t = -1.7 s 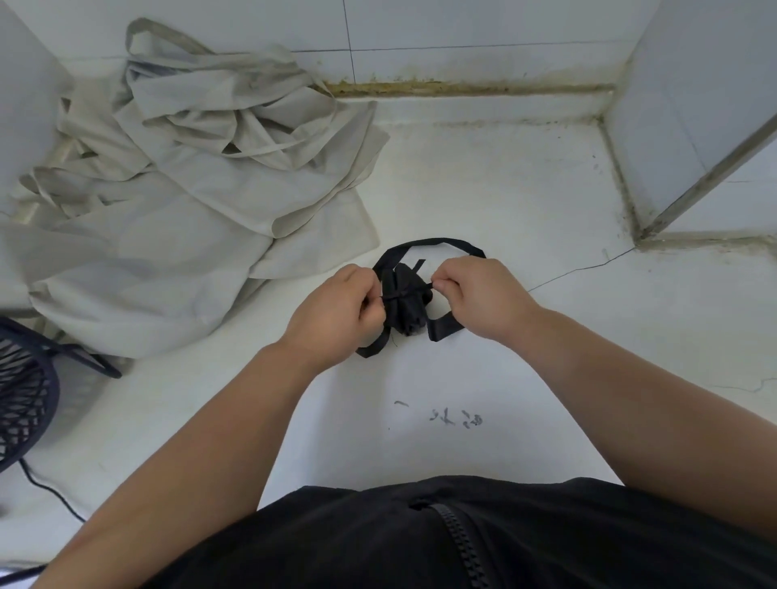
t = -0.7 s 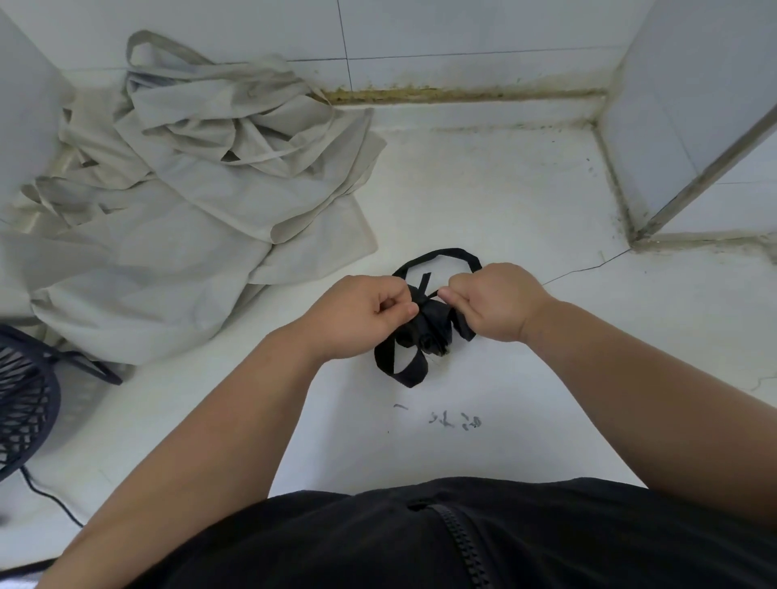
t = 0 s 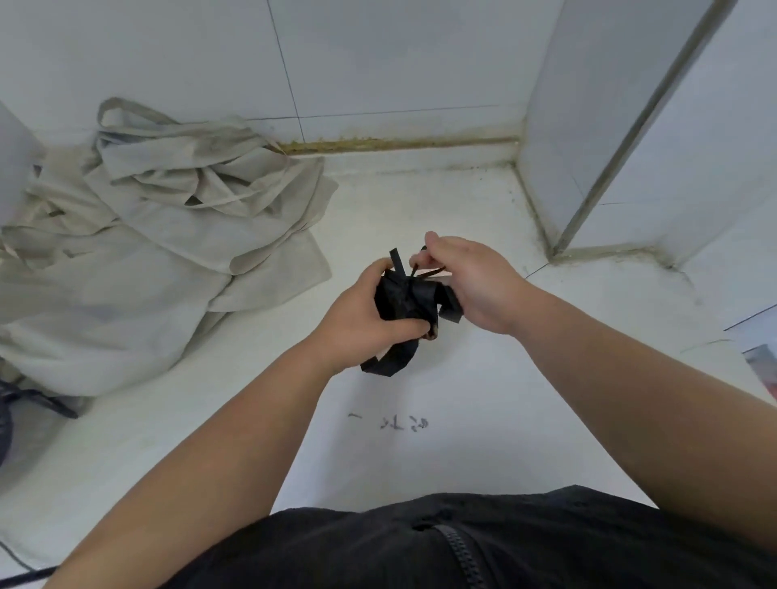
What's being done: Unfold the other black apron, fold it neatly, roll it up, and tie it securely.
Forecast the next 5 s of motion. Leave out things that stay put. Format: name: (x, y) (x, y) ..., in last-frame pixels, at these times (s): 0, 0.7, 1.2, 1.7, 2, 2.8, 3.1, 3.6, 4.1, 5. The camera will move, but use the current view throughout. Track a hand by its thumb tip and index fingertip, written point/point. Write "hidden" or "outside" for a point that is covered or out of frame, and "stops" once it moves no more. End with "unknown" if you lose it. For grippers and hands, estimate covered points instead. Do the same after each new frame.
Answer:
rolled black apron with yellow logo: (408, 304) (471, 273) (491, 335) (672, 459) outside outside outside outside outside hidden
left hand: (430, 322)/(407, 264) (452, 248)/(501, 268) (472, 309)/(514, 346) (408, 239)/(418, 276) outside outside unknown
right hand: (420, 233)/(424, 265) (500, 314)/(495, 279) (488, 362)/(483, 326) (691, 487)/(684, 460) (771, 518)/(744, 450) outside unknown

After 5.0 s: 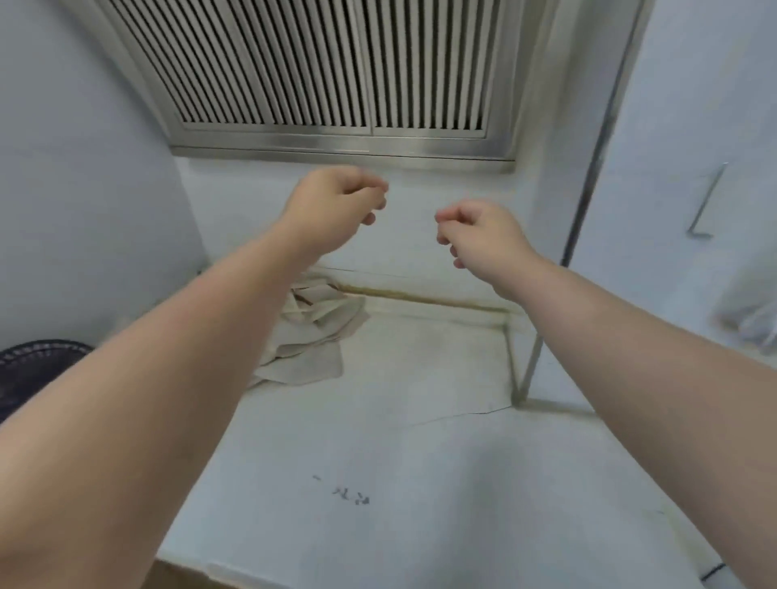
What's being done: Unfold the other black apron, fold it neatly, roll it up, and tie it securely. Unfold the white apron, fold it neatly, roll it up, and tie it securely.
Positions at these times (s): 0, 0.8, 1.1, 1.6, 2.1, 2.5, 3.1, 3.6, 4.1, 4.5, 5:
white apron with utensil print: (316, 316) (316, 316) (316, 316) (298, 330) (355, 392) (387, 527) outside outside outside outside outside
left hand: (372, 193)/(386, 191) (227, 283)/(234, 274) (249, 279)/(249, 265) (270, 288)/(268, 288) (312, 325)/(311, 326) (342, 468)/(382, 419) outside outside outside outside outside
right hand: (438, 227)/(425, 220) (279, 274)/(282, 268) (286, 271)/(292, 265) (286, 271)/(298, 285) (348, 338)/(343, 324) (373, 459)/(356, 458) outside outside outside outside outside

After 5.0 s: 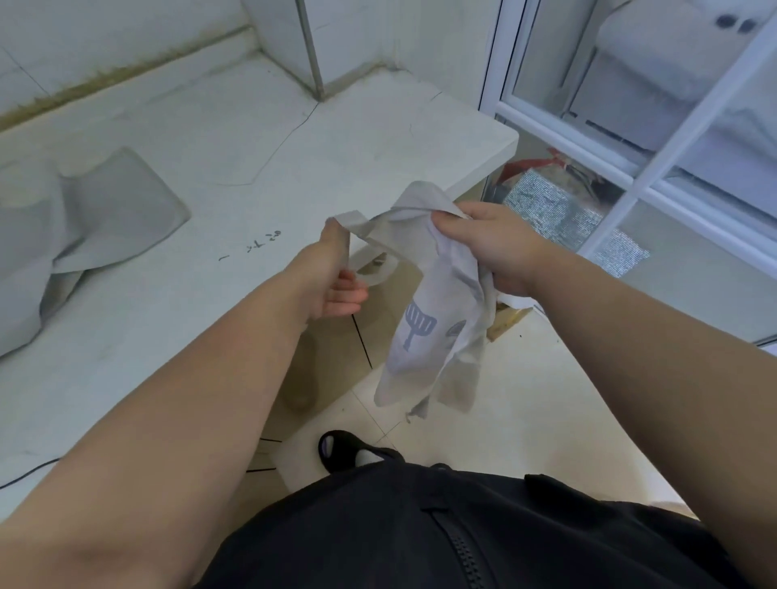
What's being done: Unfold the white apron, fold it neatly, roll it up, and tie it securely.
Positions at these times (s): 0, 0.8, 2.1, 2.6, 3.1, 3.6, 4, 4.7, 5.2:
white apron with utensil print: (439, 298) (420, 291) (302, 198) (223, 116) (225, 163) (248, 191) (243, 194) (239, 193) (243, 187)
left hand: (349, 227)/(363, 267) (372, 192)/(370, 223) (126, 54)/(151, 33) outside (135, 108)/(103, 101) (170, 172)/(156, 182) (176, 187)/(140, 169) (140, 183)/(137, 178) (176, 206)/(141, 184)
right hand: (428, 214)/(423, 231) (485, 191)/(481, 201) (289, 1)/outside outside (183, 67)/(192, 34) (217, 166)/(224, 163) (201, 174)/(217, 166) (193, 146)/(205, 152) (200, 170)/(195, 139)

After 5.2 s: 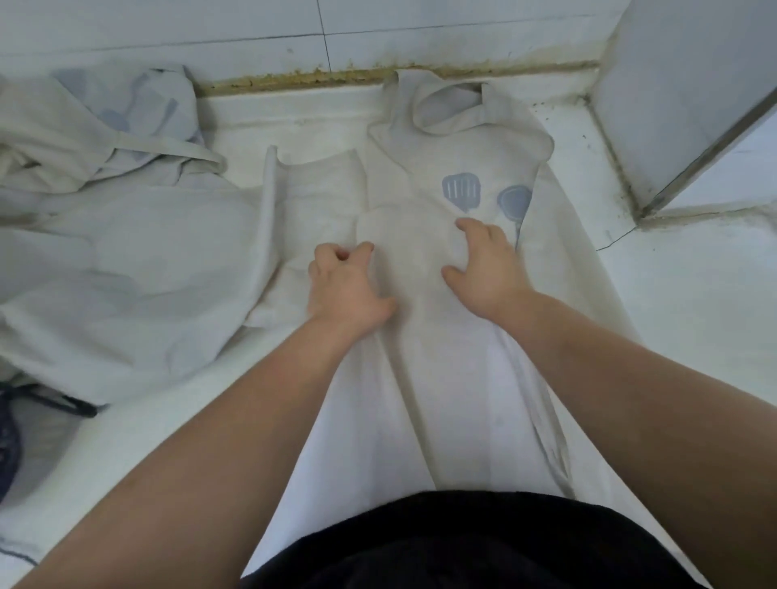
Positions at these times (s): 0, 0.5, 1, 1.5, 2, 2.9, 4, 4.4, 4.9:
white apron with utensil print: (480, 310) (484, 347) (477, 382) (474, 391) (467, 389) (475, 369) (473, 371) (501, 378) (495, 382)
left hand: (393, 297)/(369, 242) (330, 410)/(308, 359) (319, 459)/(309, 415) (358, 471)/(328, 431) (292, 471)/(307, 470) (523, 488)/(526, 436) (450, 415)/(460, 379) (590, 522)/(592, 460) (594, 530)/(596, 452)
right hand: (445, 264)/(458, 215) (437, 444)/(448, 354) (417, 483)/(467, 407) (433, 464)/(487, 427) (414, 487)/(457, 414) (649, 488)/(684, 468) (627, 456)/(644, 445) (646, 524)/(740, 473) (682, 524)/(727, 489)

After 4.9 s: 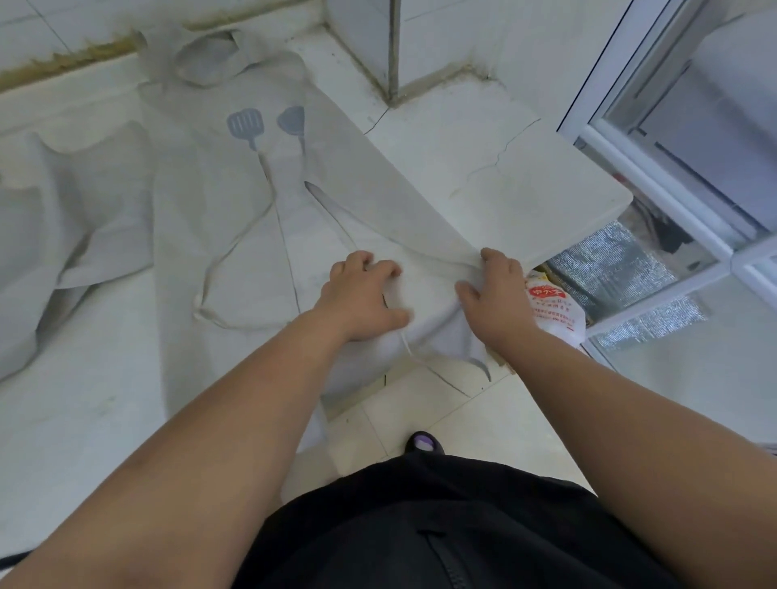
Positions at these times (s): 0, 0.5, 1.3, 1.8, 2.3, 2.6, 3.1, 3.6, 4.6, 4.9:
white apron with utensil print: (303, 243) (307, 239) (278, 251) (268, 256) (281, 228) (285, 222) (287, 213) (279, 205) (274, 190) (275, 193)
left hand: (410, 312)/(401, 265) (428, 294)/(395, 247) (282, 258)/(286, 277) (202, 249)/(180, 220) (281, 206)/(277, 192) (271, 171)/(274, 193) (257, 176)/(245, 149) (215, 156)/(211, 152) (232, 139)/(238, 137) (247, 144)/(253, 141)
right hand: (462, 280)/(484, 247) (461, 214)/(489, 239) (360, 267)/(375, 251) (313, 306)/(356, 263) (335, 197)/(336, 166) (345, 160)/(337, 139) (341, 136)/(318, 121) (271, 132)/(272, 111) (252, 126)/(271, 133) (260, 131)/(259, 133)

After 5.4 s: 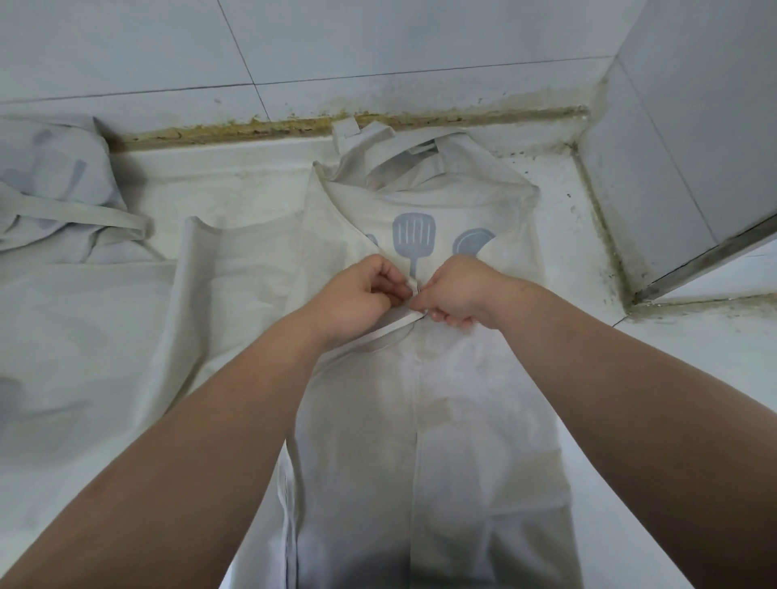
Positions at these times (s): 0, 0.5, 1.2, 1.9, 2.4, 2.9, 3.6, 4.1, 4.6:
white apron with utensil print: (419, 370) (419, 371) (416, 368) (419, 389) (414, 394) (416, 385) (412, 373) (417, 358) (414, 393)
left hand: (381, 301)/(404, 286) (417, 293)/(376, 304) (389, 287)/(403, 303) (355, 247)/(351, 268) (349, 252)/(332, 259) (288, 259)/(301, 258) (309, 247)/(314, 209) (387, 256)/(378, 238) (414, 331)/(395, 268)
right hand: (413, 310)/(423, 314) (426, 283)/(434, 276) (418, 261)/(414, 256) (494, 230)/(505, 209) (621, 283)/(605, 287) (468, 281)/(473, 232) (489, 253)/(493, 240) (504, 240)/(508, 239) (463, 308)/(475, 283)

